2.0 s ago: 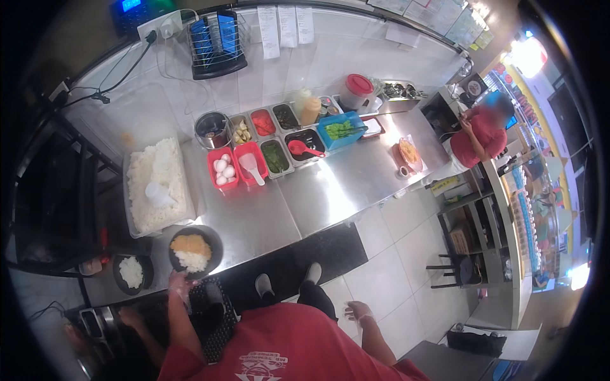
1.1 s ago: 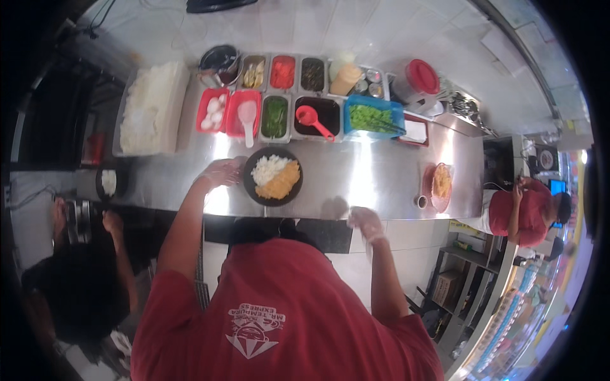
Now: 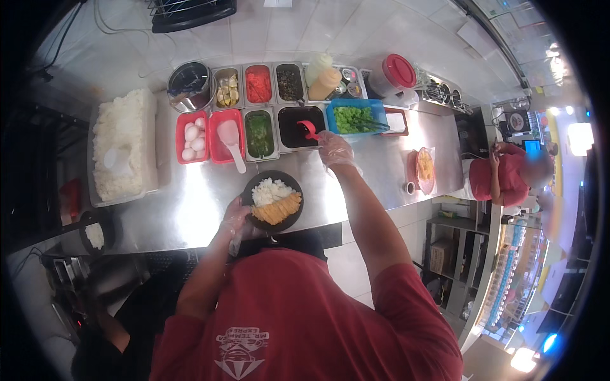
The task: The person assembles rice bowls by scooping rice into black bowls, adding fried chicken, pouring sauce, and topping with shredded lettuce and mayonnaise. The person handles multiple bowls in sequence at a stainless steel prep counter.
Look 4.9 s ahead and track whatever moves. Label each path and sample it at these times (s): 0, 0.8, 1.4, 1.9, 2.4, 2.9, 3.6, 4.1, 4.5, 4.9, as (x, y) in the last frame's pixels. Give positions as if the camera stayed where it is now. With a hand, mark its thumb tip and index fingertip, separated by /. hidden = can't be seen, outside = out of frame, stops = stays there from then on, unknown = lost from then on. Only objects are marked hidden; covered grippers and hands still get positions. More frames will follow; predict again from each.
black bowl of rice and fried chicken: (273, 201) (272, 197) (266, 164) (280, 131) (268, 124) (267, 129) (268, 130) (270, 130) (244, 143) (243, 144)
red plastic sauce scoop: (310, 130) (309, 130) (319, 111) (318, 126) (294, 135) (301, 128) (329, 101) (341, 89) (310, 126) (305, 128)
left hand: (252, 207)/(251, 195) (248, 209)/(253, 199) (234, 173)/(244, 158) (254, 130)/(262, 121) (241, 130)/(249, 119) (229, 137)/(242, 120) (226, 141)/(235, 121) (228, 142)/(239, 124) (209, 158)/(217, 139) (209, 160)/(216, 142)
right hand: (319, 141)/(322, 139) (322, 138)/(318, 142) (336, 125)/(333, 127) (347, 138)/(337, 141) (326, 147)/(316, 144) (334, 145)/(323, 139) (362, 127)/(360, 110) (370, 109)/(360, 107) (322, 132)/(321, 135) (316, 132)/(316, 135)

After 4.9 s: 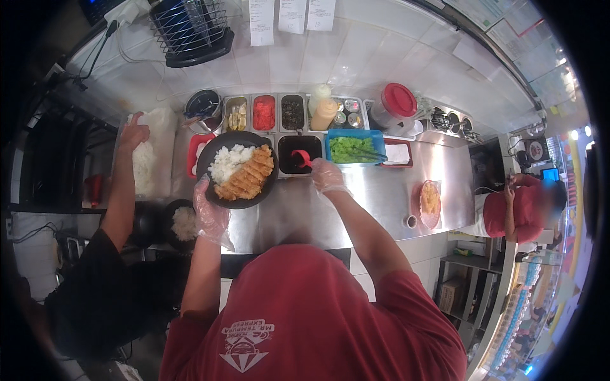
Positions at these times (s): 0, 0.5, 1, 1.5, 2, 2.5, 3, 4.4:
black bowl of rice and fried chicken: (237, 170) (250, 162) (253, 161) (250, 163) (259, 208) (294, 223) (331, 216) (332, 215)
red plastic sauce scoop: (303, 159) (317, 144) (267, 170) (295, 141) (309, 158) (301, 163) stops
metal tongs: (372, 154) (372, 154) (372, 154) (372, 154) (372, 154) (372, 154) (361, 150) (358, 146)
left hand: (204, 179)/(214, 165) (222, 165)/(231, 153) (230, 161)/(240, 149) (223, 165)/(234, 154) (230, 214)/(242, 206) (269, 220)/(273, 219) (306, 209)/(308, 200) (243, 280)/(243, 279)
right hand: (314, 164)/(315, 167) (346, 155)/(337, 160) (302, 177)/(297, 175) (328, 154)/(322, 152) (323, 169)/(319, 171) (365, 170)/(367, 163) (369, 154)/(369, 154) (363, 149)/(366, 149)

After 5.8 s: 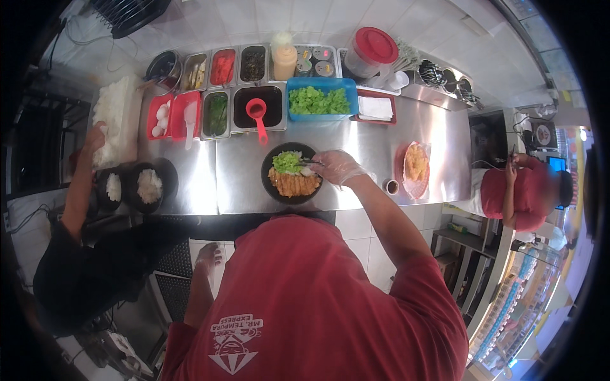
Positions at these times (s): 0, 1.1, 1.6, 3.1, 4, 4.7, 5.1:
metal tongs: (309, 162) (318, 161) (323, 158) (315, 157) (319, 158) (315, 161) (324, 164)
left hand: (216, 244)/(218, 243) (215, 240)/(217, 239) (214, 240)/(217, 239) (214, 244)/(216, 243) (213, 244)/(214, 242) (210, 239)/(211, 237) (207, 233)/(209, 231)
right hand: (313, 167)/(317, 164) (329, 161)/(343, 167) (332, 160)/(345, 160) (315, 162)/(325, 157) (325, 165)/(335, 165) (318, 166)/(330, 167) (324, 168)/(337, 174)

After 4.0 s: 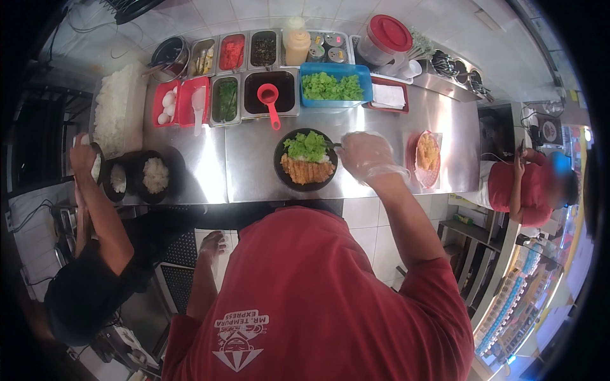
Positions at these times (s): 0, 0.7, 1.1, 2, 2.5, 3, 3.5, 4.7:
metal tongs: (335, 145) (331, 147) (340, 150) (335, 162) (332, 155) (348, 163) (360, 106) (363, 92)
left hand: (221, 233)/(222, 231) (217, 229)/(218, 226) (215, 222)/(217, 220) (217, 221)/(219, 225) (304, 145)/(300, 140) (304, 147)/(301, 135) (232, 169)/(230, 164) (218, 229)/(219, 230)
right hand: (341, 151)/(351, 152) (334, 153)/(347, 154) (340, 155)/(353, 161) (350, 166)/(352, 177) (348, 154)/(355, 172) (366, 166)/(369, 181) (371, 107)/(372, 121) (379, 100)/(380, 99)

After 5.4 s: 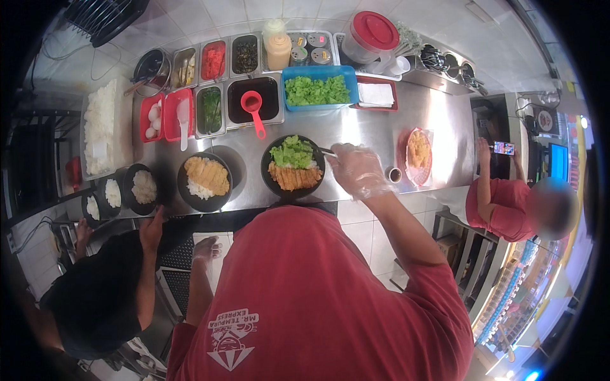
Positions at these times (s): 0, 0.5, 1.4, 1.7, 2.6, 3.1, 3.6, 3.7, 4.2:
metal tongs: (323, 150) (309, 148) (332, 105) (339, 92) stops
squeeze bottle of orange mayonnaise: (278, 50) (278, 50) (278, 50) (275, 48) (349, 178) (338, 169) (337, 162) (336, 167) (319, 161)
left hand: (216, 238)/(218, 239) (216, 238)/(218, 239) (221, 259)/(223, 259) (245, 292)/(247, 291) (207, 247)/(208, 248) (206, 253)/(206, 254) stops
right hand: (330, 157)/(336, 154) (325, 153)/(330, 153) (287, 67)/(307, 44) (267, 53)/(289, 37) (334, 185)/(338, 168) (330, 180)/(341, 168) (331, 178)/(342, 162) (330, 179)/(341, 163) (316, 176)/(327, 159)

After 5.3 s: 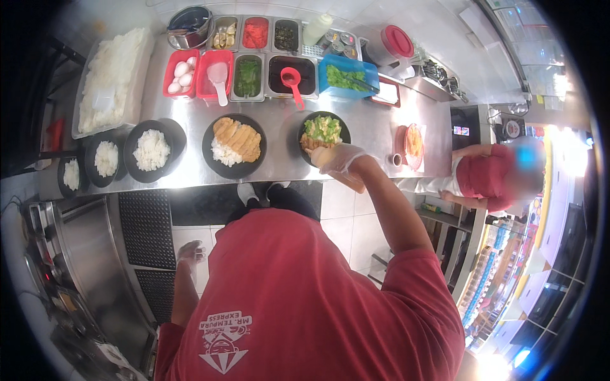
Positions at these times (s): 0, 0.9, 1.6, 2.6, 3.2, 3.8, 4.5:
red plastic sauce scoop: (293, 83) (293, 83) (293, 83) (293, 83) (298, 83) (304, 88) (305, 71)
squeeze bottle of orange mayonnaise: (336, 169) (362, 174) (378, 145) (323, 39) stops
black bowl of rice and fried chicken: (234, 146) (234, 146) (234, 146) (234, 146) (248, 140) (237, 156) (253, 113)
left hand: (199, 241)/(200, 243) (194, 232)/(196, 234) (196, 228)/(197, 229) (257, 186)/(261, 191) (233, 171)/(229, 165) (227, 191)/(231, 178) (246, 151)/(228, 133)
right hand: (324, 173)/(332, 163) (348, 177)/(359, 170) (365, 145)/(370, 131) (318, 64)/(323, 52) (303, 92)/(307, 90) (312, 89)/(313, 95) (324, 85)/(320, 89)

